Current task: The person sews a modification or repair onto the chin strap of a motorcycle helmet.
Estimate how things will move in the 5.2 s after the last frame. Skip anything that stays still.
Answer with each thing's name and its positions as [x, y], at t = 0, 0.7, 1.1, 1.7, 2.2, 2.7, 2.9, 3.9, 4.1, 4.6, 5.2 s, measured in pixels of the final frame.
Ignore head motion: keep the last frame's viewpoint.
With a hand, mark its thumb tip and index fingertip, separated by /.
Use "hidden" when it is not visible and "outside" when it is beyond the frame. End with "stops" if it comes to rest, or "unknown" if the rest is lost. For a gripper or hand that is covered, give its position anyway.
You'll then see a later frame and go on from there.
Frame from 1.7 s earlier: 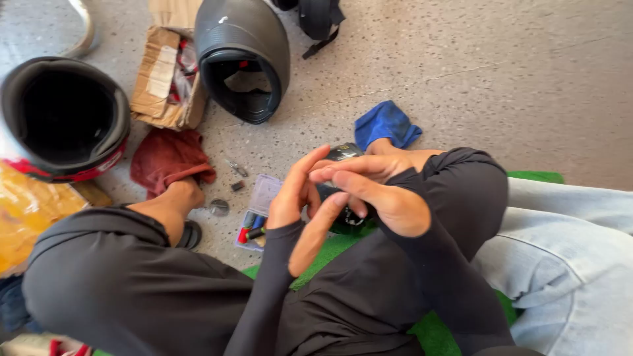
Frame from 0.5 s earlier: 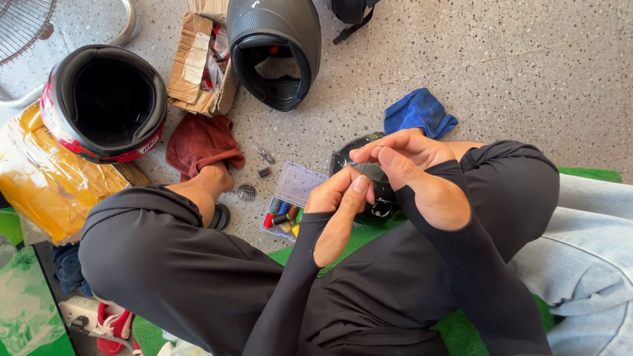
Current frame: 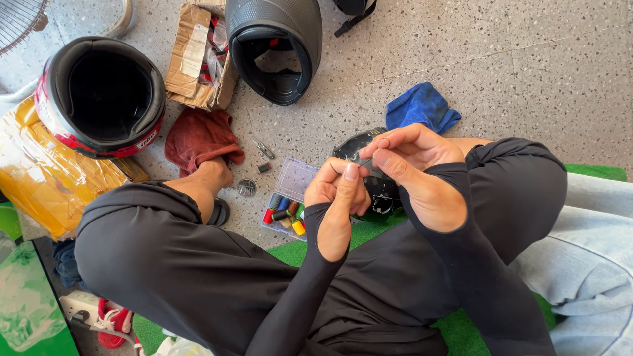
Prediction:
sewing needle with black thread: [360, 161] [362, 167] [358, 166] [341, 170] [343, 170] [346, 167] [351, 172] [349, 171] [347, 166] [350, 171] [363, 182]
left hand: [350, 168]/[362, 175] [359, 178]/[355, 170] [354, 177]/[349, 170] [339, 178]/[334, 173] [340, 175]/[333, 171] [344, 174]/[346, 176] [344, 177]/[348, 180] [342, 177]/[339, 175] [338, 174]/[339, 172] [338, 174]/[344, 172] [356, 186]/[362, 184]
right hand: [384, 155]/[385, 145] [376, 156]/[372, 145] [368, 158]/[361, 143] [354, 174]/[341, 160] [351, 170]/[343, 162] [357, 177]/[344, 152] [360, 170]/[353, 153] [364, 169]/[356, 166] [381, 147]/[371, 147] [367, 184]/[356, 150] [383, 171]/[378, 171]

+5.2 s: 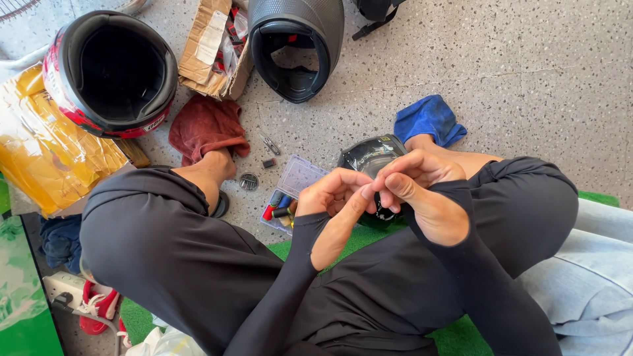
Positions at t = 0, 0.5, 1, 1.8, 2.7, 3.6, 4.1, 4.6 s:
left hand: [368, 189]/[373, 188] [374, 191]/[376, 185] [369, 193]/[372, 186] [371, 189]/[370, 183] [368, 185]/[363, 180] [368, 185]/[361, 180] [365, 183]/[368, 186] [364, 180]/[370, 183]
right hand: [395, 177]/[389, 176] [398, 178]/[388, 171] [395, 184]/[385, 180] [374, 181]/[377, 172] [374, 176]/[366, 165] [377, 178]/[372, 169] [382, 179]/[376, 161] [382, 184]/[379, 163]

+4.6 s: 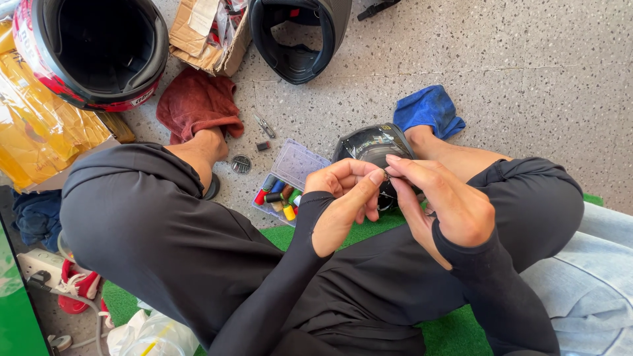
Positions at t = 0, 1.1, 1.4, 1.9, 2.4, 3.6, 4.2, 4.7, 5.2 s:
sewing needle with black thread: [385, 173] [390, 171] [391, 172] [388, 177] [386, 180] [383, 179] [384, 181] [376, 184] [385, 182]
left hand: [377, 175]/[381, 178] [380, 176]/[385, 177] [378, 176]/[383, 176] [372, 180]/[376, 182] [368, 184]/[373, 184] [365, 181]/[376, 183] [370, 187]/[376, 184] stops
right hand: [397, 180]/[399, 158] [399, 177]/[412, 153] [412, 171]/[428, 143] [439, 160]/[466, 143] [433, 171]/[466, 172] [436, 161]/[456, 162] [430, 153]/[441, 141] [381, 200]/[391, 167] [408, 173]/[405, 168]

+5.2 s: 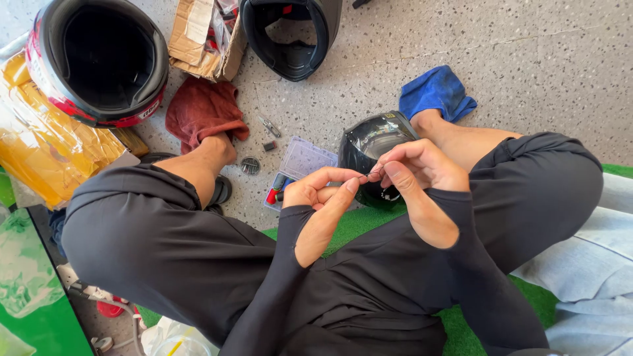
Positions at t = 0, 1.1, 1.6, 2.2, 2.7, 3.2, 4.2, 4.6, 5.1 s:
small thread snips: [270, 127] [270, 127] [270, 127] [270, 127] [270, 127] [270, 127] [272, 115] [328, 146] [331, 172]
sewing needle with black thread: [369, 177] [375, 170] [370, 176] [356, 185] [361, 191] [332, 182] [256, 138] [284, 132] [312, 155]
left hand: [354, 183]/[362, 179] [355, 199]/[366, 179] [360, 183]/[364, 182] [349, 188]/[353, 189] [357, 198]/[359, 200] [325, 187]/[331, 187] [251, 144]/[255, 145] [274, 137]/[278, 138] [307, 159]/[310, 159]
right hand: [391, 166]/[388, 162] [390, 164]/[393, 146] [386, 162]/[392, 141] [354, 207]/[345, 178] [368, 191]/[367, 187] [341, 171]/[338, 170] [268, 116]/[274, 112] [335, 149]/[320, 142] [330, 177]/[320, 164]

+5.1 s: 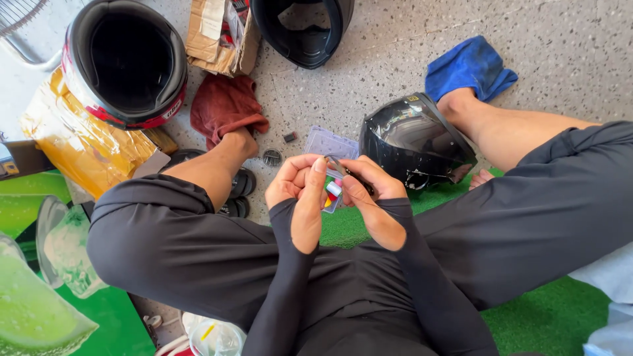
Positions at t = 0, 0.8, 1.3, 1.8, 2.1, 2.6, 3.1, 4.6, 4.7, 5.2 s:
small thread snips: [348, 173] [349, 174] [350, 174] [352, 135] [329, 128] [347, 119] stops
sewing needle with black thread: [325, 158] [330, 163] [330, 163] [309, 157] [256, 162] [294, 155] [333, 162] [337, 169] [336, 170] [295, 185]
left hand: [319, 163]/[323, 162] [329, 169]/[329, 168] [331, 168]/[329, 167] [303, 161]/[309, 161] [255, 166]/[263, 166] [287, 158]/[298, 159] [329, 167]/[337, 168] [332, 173]/[332, 173] [331, 173]/[332, 173] [266, 165]/[274, 164]
right hand: [345, 182]/[334, 166] [342, 180]/[337, 164] [343, 180]/[337, 166] [356, 132]/[347, 126] [326, 128]/[329, 131] [321, 147]/[304, 137] [345, 155]/[339, 155] [376, 153]/[371, 152] [366, 157]/[362, 155] [329, 200]/[324, 199]

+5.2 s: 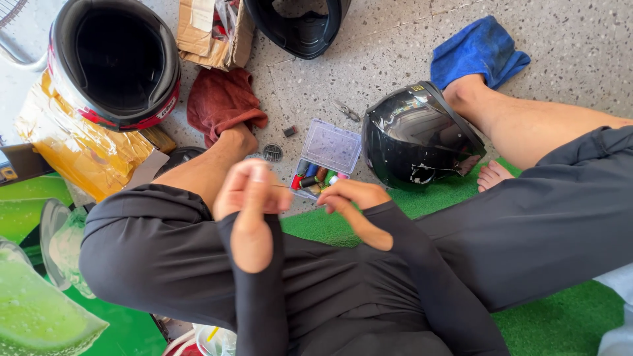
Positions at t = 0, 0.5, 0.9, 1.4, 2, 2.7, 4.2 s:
glossy black helmet: [422, 136] [422, 136] [422, 136] [417, 144] [388, 107] [362, 96] [358, 54]
sewing needle with black thread: [292, 188] [323, 170] [530, 171] [578, 209] [509, 166] [441, 113] [435, 57]
cardboard box of parts: [215, 32] [215, 32] [215, 32] [215, 32] [215, 32] [215, 32] [235, 16]
left hand: [259, 170]/[268, 168] [222, 157]/[231, 154] [388, 119]/[391, 116] [423, 172]/[432, 139] [355, 135]/[356, 135] [291, 134]/[285, 123] [242, 46]/[239, 37]
right hand: [329, 201]/[323, 200] [433, 182]/[423, 176] [557, 182]/[569, 190] outside/[603, 179] [537, 155]/[531, 149] [447, 119]/[442, 104] [393, 86]/[424, 50]

